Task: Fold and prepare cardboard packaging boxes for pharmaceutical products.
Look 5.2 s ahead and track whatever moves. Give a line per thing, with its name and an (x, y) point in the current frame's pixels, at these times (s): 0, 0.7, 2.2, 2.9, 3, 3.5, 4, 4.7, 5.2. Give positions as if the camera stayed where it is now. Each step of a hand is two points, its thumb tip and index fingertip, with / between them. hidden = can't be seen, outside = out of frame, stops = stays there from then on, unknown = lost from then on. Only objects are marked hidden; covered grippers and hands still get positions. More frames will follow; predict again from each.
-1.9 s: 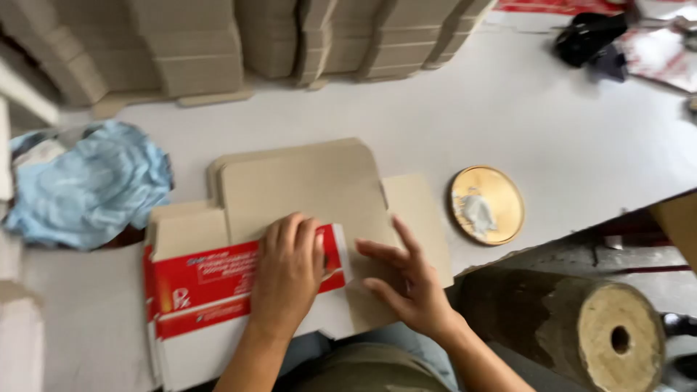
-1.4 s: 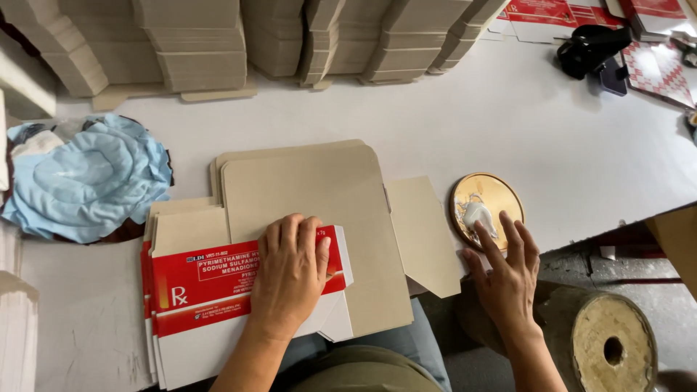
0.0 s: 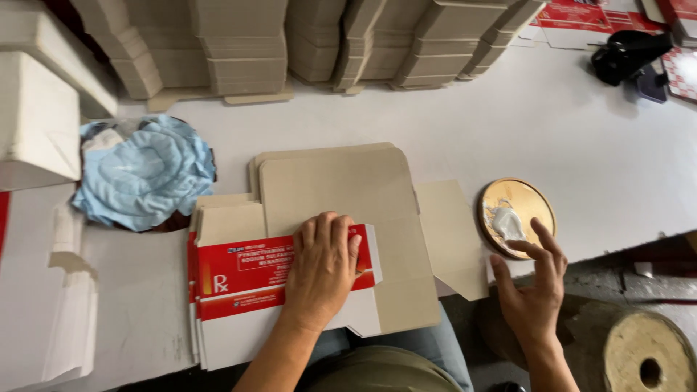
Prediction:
red and white medicine carton: (335, 246) (338, 246) (339, 247) (315, 252) (313, 251) (315, 244) stops
left hand: (361, 238)/(348, 225) (363, 242)/(350, 225) (357, 240)/(348, 231) (354, 244)/(345, 219) (352, 244)/(346, 219) (277, 262)/(256, 235) (295, 274)/(262, 237) (295, 277)/(264, 240) (337, 256)/(318, 214)
right hand: (494, 259)/(510, 245) (386, 257)/(375, 231) (442, 301)/(436, 274) (384, 261)/(383, 219) (384, 261)/(370, 225) (358, 293)/(385, 208) (358, 301)/(386, 206) (360, 303)/(386, 210) (376, 262)/(385, 209)

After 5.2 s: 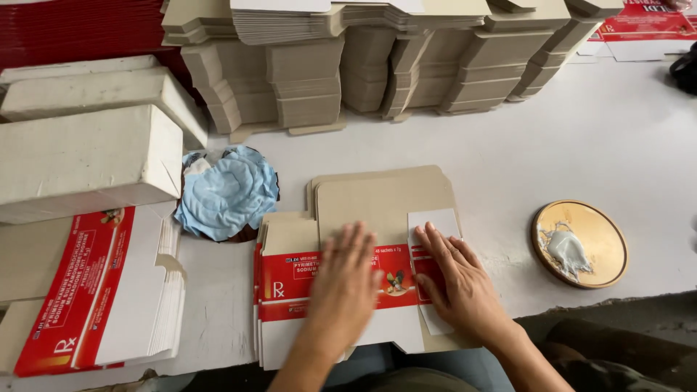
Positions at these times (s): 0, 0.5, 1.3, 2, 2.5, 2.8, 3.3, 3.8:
left hand: (381, 267)/(365, 228) (423, 295)/(403, 247) (389, 321)/(373, 321) (369, 371)/outside (331, 304)/(318, 311) (316, 275)/(299, 244) stops

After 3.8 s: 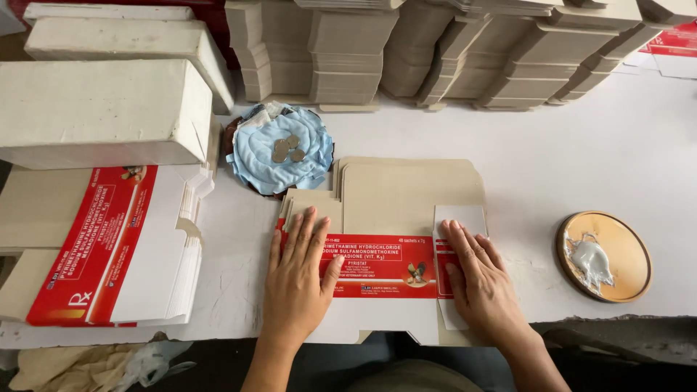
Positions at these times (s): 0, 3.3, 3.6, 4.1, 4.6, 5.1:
red and white medicine carton: (381, 248) (411, 238) (402, 239) (396, 261) hidden hidden
red and white medicine carton: hidden outside outside (433, 133) (415, 239) (418, 236)
right hand: (451, 265)/(452, 223) (426, 299)/(469, 211) (450, 101)/(483, 6) (483, 217)/(453, 189) (439, 285)/(448, 227) (432, 306)/(462, 223)

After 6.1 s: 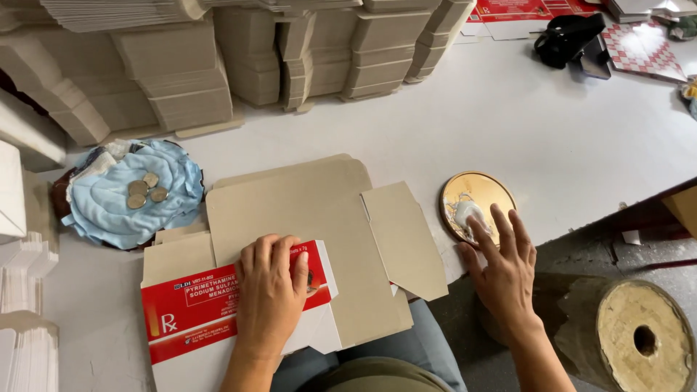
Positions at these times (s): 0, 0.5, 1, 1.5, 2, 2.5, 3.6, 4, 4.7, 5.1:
red and white medicine carton: (292, 259) (292, 261) (291, 261) (290, 266) (288, 264) (289, 266) (265, 274) (264, 269) stops
left hand: (305, 254)/(294, 242) (308, 254)/(298, 242) (311, 254)/(299, 242) (314, 255)/(300, 239) (313, 256)/(299, 240) (312, 254)/(299, 244) (305, 260)/(298, 245) (314, 260)/(301, 244) (323, 269)/(307, 239) (292, 286)/(269, 242)
right hand: (463, 248)/(474, 220) (464, 245)/(477, 222) (431, 261)/(438, 241) (342, 263)/(323, 245) (358, 288)/(329, 273) (368, 311)/(333, 290) (345, 274)/(335, 234) (330, 282)/(326, 229) (315, 321)/(327, 226) (318, 323)/(331, 228)

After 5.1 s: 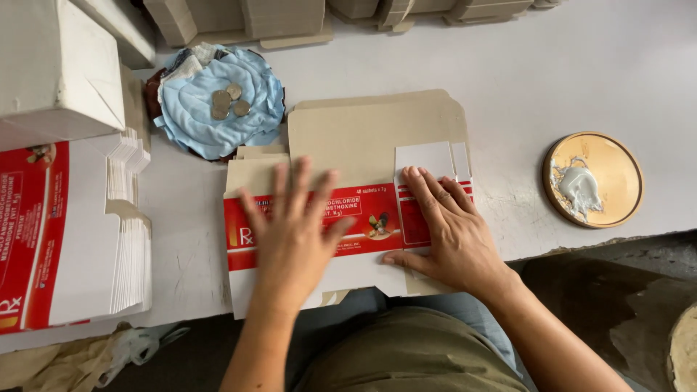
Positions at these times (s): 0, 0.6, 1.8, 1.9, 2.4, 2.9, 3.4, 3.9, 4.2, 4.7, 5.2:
red and white medicine carton: (346, 198) (342, 212) hidden hidden hidden hidden hidden hidden hidden hidden hidden
left hand: (362, 223)/(344, 173) (400, 236)/(380, 187) (200, 189)/(202, 157) (233, 197)/(222, 163) (302, 205)/(286, 165) (381, 187)/(372, 175) (384, 187)/(371, 179) stops
right hand: (383, 263)/(415, 168) (411, 122)/(415, 16) (392, 236)/(407, 175) (391, 240)/(410, 173) (394, 253)/(420, 176) (507, 216)/(557, 180) (549, 220)/(564, 194) (544, 217)/(565, 201) (441, 218)/(434, 190) (415, 204)/(396, 178) (435, 262)/(409, 235)

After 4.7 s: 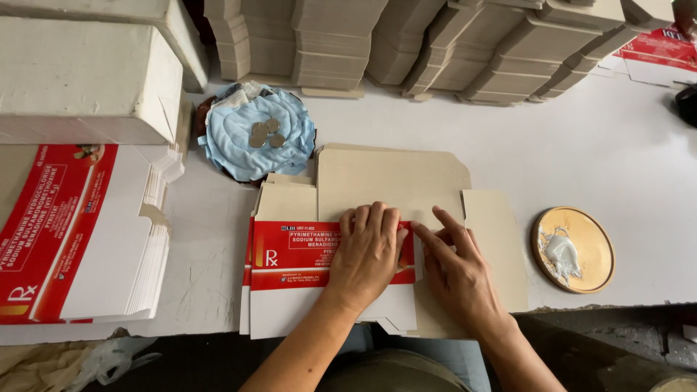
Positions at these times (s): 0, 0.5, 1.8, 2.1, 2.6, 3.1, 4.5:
red and white medicine carton: (383, 240) (382, 239) (360, 240) (360, 238) (366, 232) (361, 240) (371, 232)
left hand: (405, 230)/(394, 220) (406, 231)/(395, 221) (398, 232)/(395, 211) (365, 232)/(364, 217) (359, 256)/(335, 222) (285, 148)/(279, 125) (287, 115)/(272, 118)
right hand: (429, 251)/(416, 224) (441, 310)/(420, 279) (424, 260)/(427, 215) (418, 260)/(421, 216) (395, 290)/(426, 210) (418, 260)/(429, 211) (419, 262)/(434, 214)

